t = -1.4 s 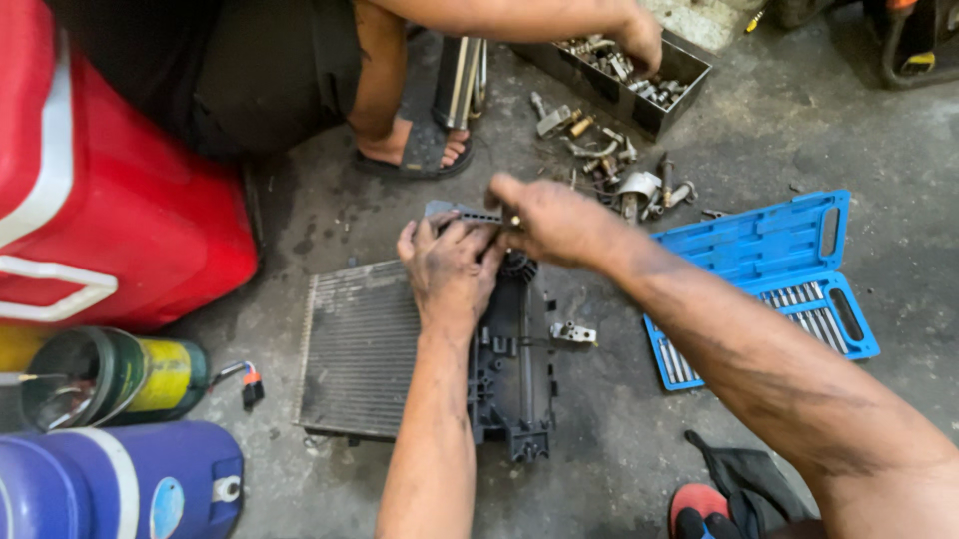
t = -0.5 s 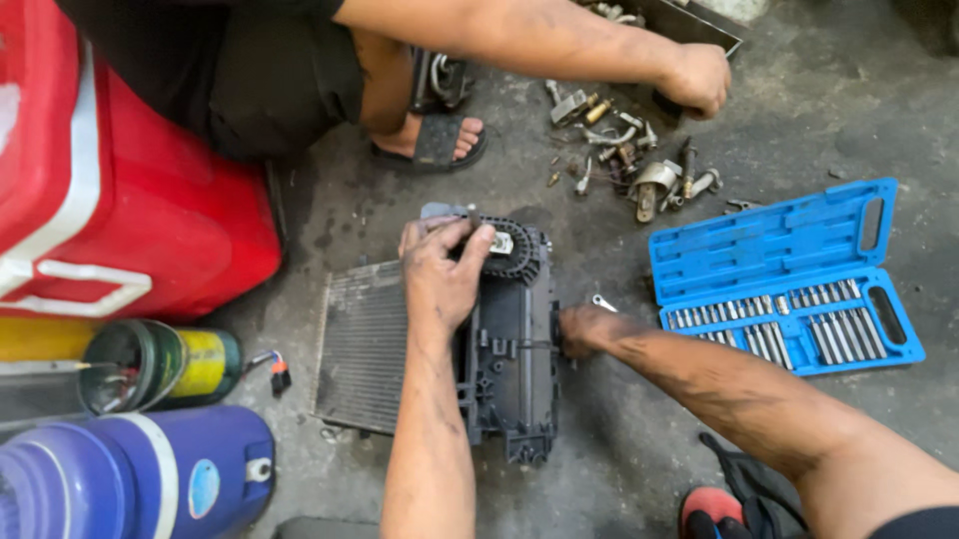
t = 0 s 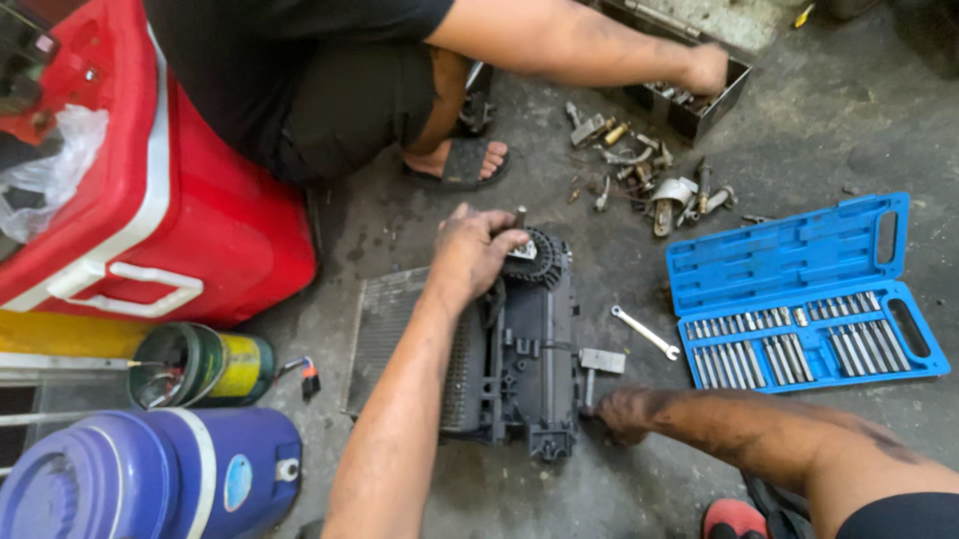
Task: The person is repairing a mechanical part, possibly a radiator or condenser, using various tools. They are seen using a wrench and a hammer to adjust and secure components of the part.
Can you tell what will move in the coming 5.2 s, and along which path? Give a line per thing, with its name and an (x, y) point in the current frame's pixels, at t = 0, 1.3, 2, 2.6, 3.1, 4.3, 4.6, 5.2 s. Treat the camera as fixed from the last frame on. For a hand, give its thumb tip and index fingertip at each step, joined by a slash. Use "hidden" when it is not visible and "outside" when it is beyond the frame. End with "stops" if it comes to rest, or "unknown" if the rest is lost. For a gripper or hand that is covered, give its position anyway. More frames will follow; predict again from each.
small metal block-headed hammer: (599, 368) (558, 166) (611, 136) (611, 187) (677, 135) (670, 176) (592, 241) (842, 144)
short steel driver bit: (520, 216) (522, 226) (528, 231) (533, 229) (537, 232) (546, 234) stops
left hand: (527, 235)/(516, 221) (517, 242)/(521, 227) (521, 248)/(520, 231) (524, 245)/(521, 229) (528, 249)/(527, 231) (534, 252)/(533, 236) stops
right hand: (587, 425)/(575, 392) (589, 210)/(589, 229) (639, 200)/(618, 237) (666, 245)/(667, 224) (678, 246)/(677, 210) (692, 241)/(669, 277) (620, 257)/(623, 295) (754, 246)/(703, 290)

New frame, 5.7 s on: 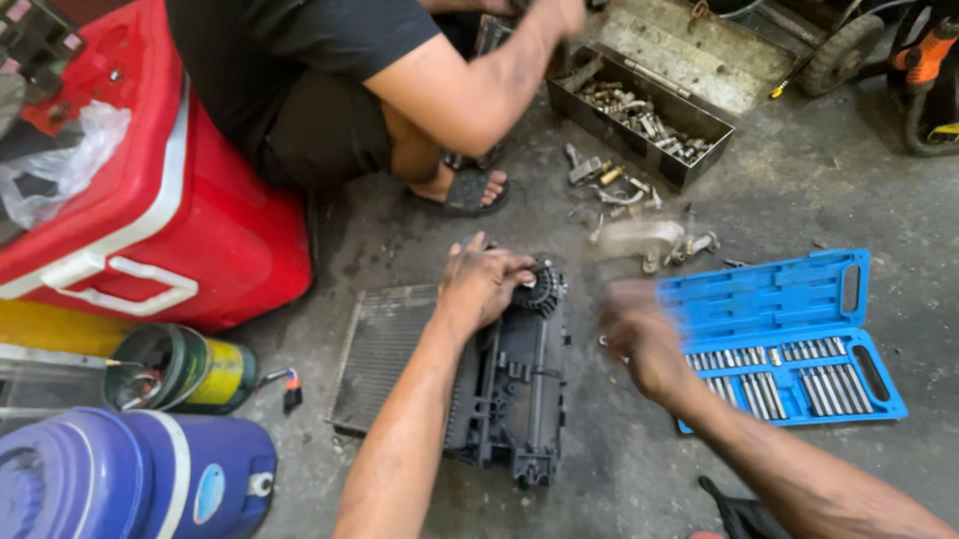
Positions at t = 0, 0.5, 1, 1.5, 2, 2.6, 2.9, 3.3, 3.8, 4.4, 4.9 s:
small metal block-headed hammer: (637, 241) (596, 266) (628, 259) (594, 257) (644, 235) (577, 261) (589, 255) (751, 216) (584, 245) (766, 184) (572, 253)
left hand: (530, 281)/(529, 266) (530, 282)/(530, 269) (538, 261)/(527, 222) (540, 277)/(534, 264) (536, 272)/(526, 266) stops
right hand: (646, 264)/(632, 308) (621, 285)/(621, 331) (643, 282)/(634, 316) (615, 286)/(610, 326) (673, 263)/(636, 299) (601, 276)/(598, 312) (612, 272)/(602, 308) (714, 277)/(656, 293) (582, 291)/(584, 312) (741, 254)/(689, 290) (622, 261)/(617, 305)

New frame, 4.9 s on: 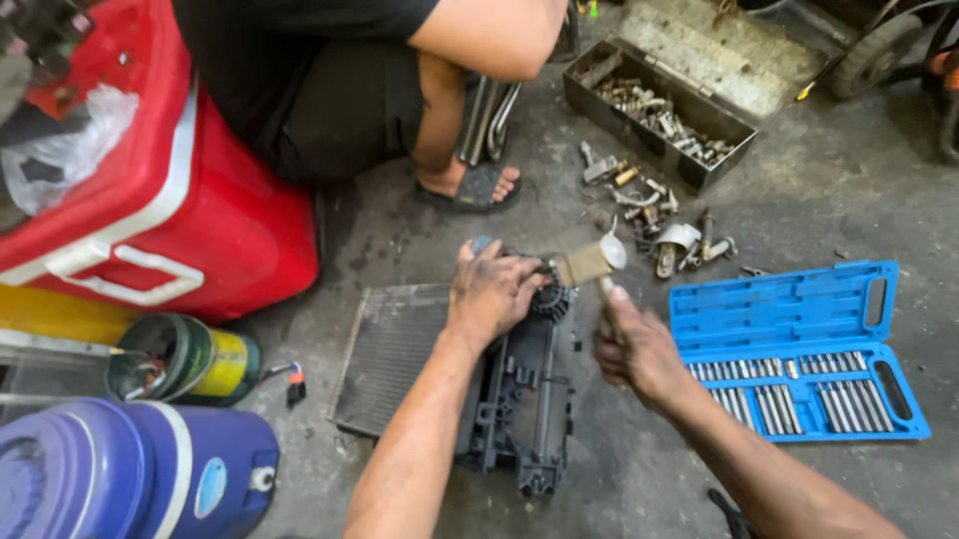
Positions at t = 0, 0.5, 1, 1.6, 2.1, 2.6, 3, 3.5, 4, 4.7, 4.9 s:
small metal block-headed hammer: (590, 264) (651, 247) (625, 248) (604, 249) (705, 227) (645, 230) (740, 212) (611, 243) (664, 220) (689, 227) (666, 232)
left hand: (545, 282)/(538, 270) (557, 300)/(554, 266) (551, 275)/(538, 271) (559, 272)/(528, 260) (550, 273)/(524, 260) (550, 271)/(527, 260) (551, 273)/(525, 260) (553, 273)/(525, 258) (550, 269)/(525, 259) (571, 300)/(526, 254) (571, 296)/(528, 252)
right hand: (645, 275)/(637, 321) (673, 278)/(653, 309) (642, 282)/(633, 308) (615, 286)/(610, 308) (669, 302)/(642, 297) (652, 283)/(637, 304) (677, 289)/(666, 312) (645, 273)/(638, 307) (647, 261)/(634, 294) (696, 254)/(672, 288) (678, 263)/(661, 299)

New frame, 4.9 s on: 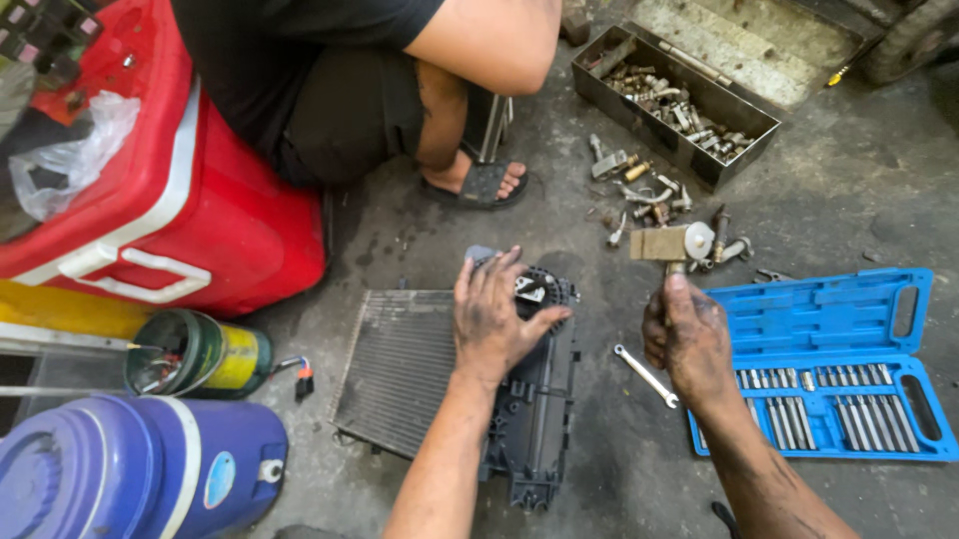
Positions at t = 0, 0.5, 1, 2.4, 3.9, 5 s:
small metal block-headed hammer: (671, 247) (843, 269) (658, 267) (615, 440) (605, 462) (605, 462)
small silver combination wrench: (646, 376) (646, 376) (646, 376) (646, 376) (542, 295) (552, 324)
left hand: (566, 315)/(521, 268) (546, 285)/(523, 275) (548, 281)/(524, 273) (557, 286)/(521, 273) (533, 295)/(518, 282) (483, 256)/(481, 259)
right hand: (682, 283)/(663, 321) (731, 352)/(709, 350) (655, 298)/(656, 342) (625, 443)/(637, 429) (547, 298)/(540, 302) (528, 292)/(522, 278)

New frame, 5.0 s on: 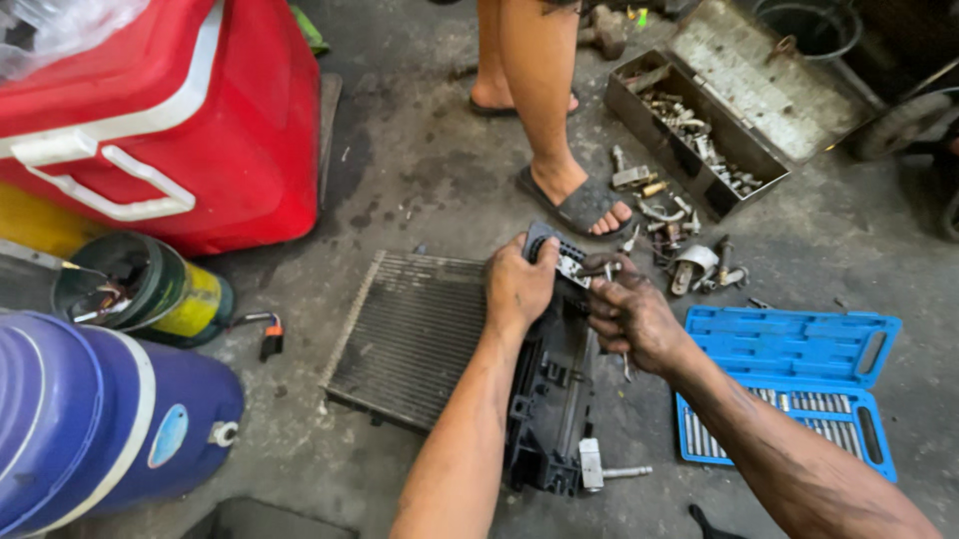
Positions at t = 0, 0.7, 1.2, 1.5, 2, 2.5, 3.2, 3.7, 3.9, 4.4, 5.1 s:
evaporator core in black plastic housing: (462, 356) (471, 354) (491, 324) (474, 316) (468, 341) stops
small metal block-headed hammer: (598, 467) (598, 467) (598, 467) (598, 467) (598, 467) (598, 467) (598, 467) (583, 469) (584, 469) (626, 349) (644, 278)
small silver combination wrench: (616, 317) (628, 311) (567, 375) (632, 333) (644, 385) (641, 392) (632, 419) stops
short steel driver bit: (598, 269) (608, 266) (620, 316) (627, 343) (637, 384) (640, 391) (581, 256) (591, 274) (572, 261) (586, 272) (584, 273)
left hand: (552, 239)/(541, 241) (559, 238)/(545, 243) (593, 239)/(572, 234) (564, 228)/(557, 230) (564, 230)/(540, 199) (631, 399)/(651, 349) (583, 269)/(592, 254) (576, 282)/(587, 268) (565, 277)/(572, 257) (576, 282)/(585, 267) (574, 284)/(583, 269)
right hand: (595, 282)/(588, 268) (606, 284)/(590, 268) (607, 387)/(577, 396) (637, 355)/(610, 344) (638, 392)/(627, 366) (643, 401)/(633, 361) (602, 460)/(595, 417) (616, 491)/(608, 469) (617, 489)/(611, 464) (635, 391)/(626, 389) (647, 319)/(631, 327)

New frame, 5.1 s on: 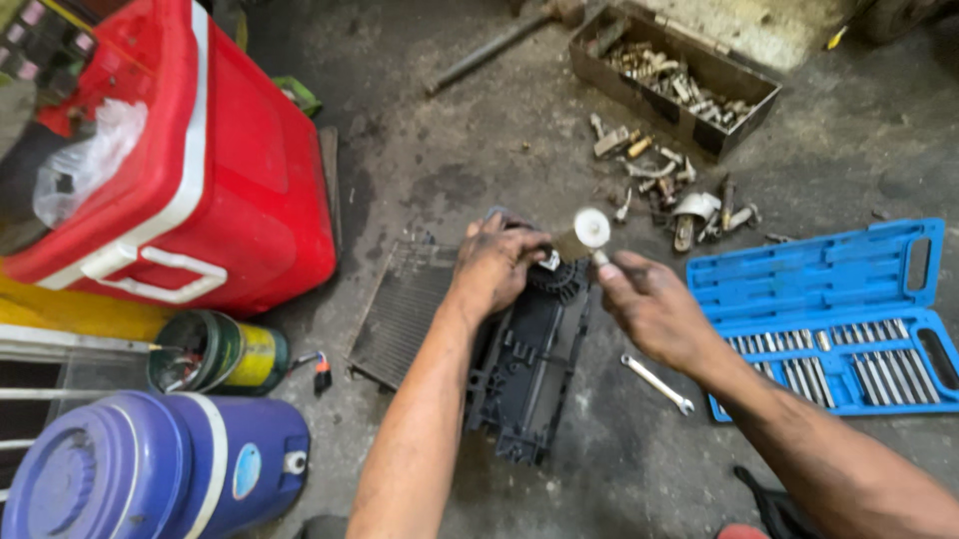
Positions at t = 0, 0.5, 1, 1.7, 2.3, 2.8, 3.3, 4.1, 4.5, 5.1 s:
small metal block-headed hammer: (586, 235) (750, 163) (599, 243) (642, 183) (584, 231) (805, 221) (635, 208) (614, 217) (659, 218) (676, 194)
left hand: (541, 257)/(547, 240) (541, 255)/(550, 241) (548, 261)/(548, 237) (561, 249)/(549, 240) (553, 252)/(550, 241) (557, 252)/(553, 242) (558, 256)/(552, 245) (557, 256)/(551, 243) (579, 277)/(551, 217) (565, 258)/(557, 242)
right hand: (591, 276)/(583, 289) (725, 236)/(691, 244) (634, 298)/(624, 283) (662, 251)/(645, 243) (635, 276)/(637, 287) (630, 270)/(641, 285) (634, 267)/(628, 279) (630, 261)/(639, 272) (668, 258)/(672, 280) (693, 267)/(674, 278)

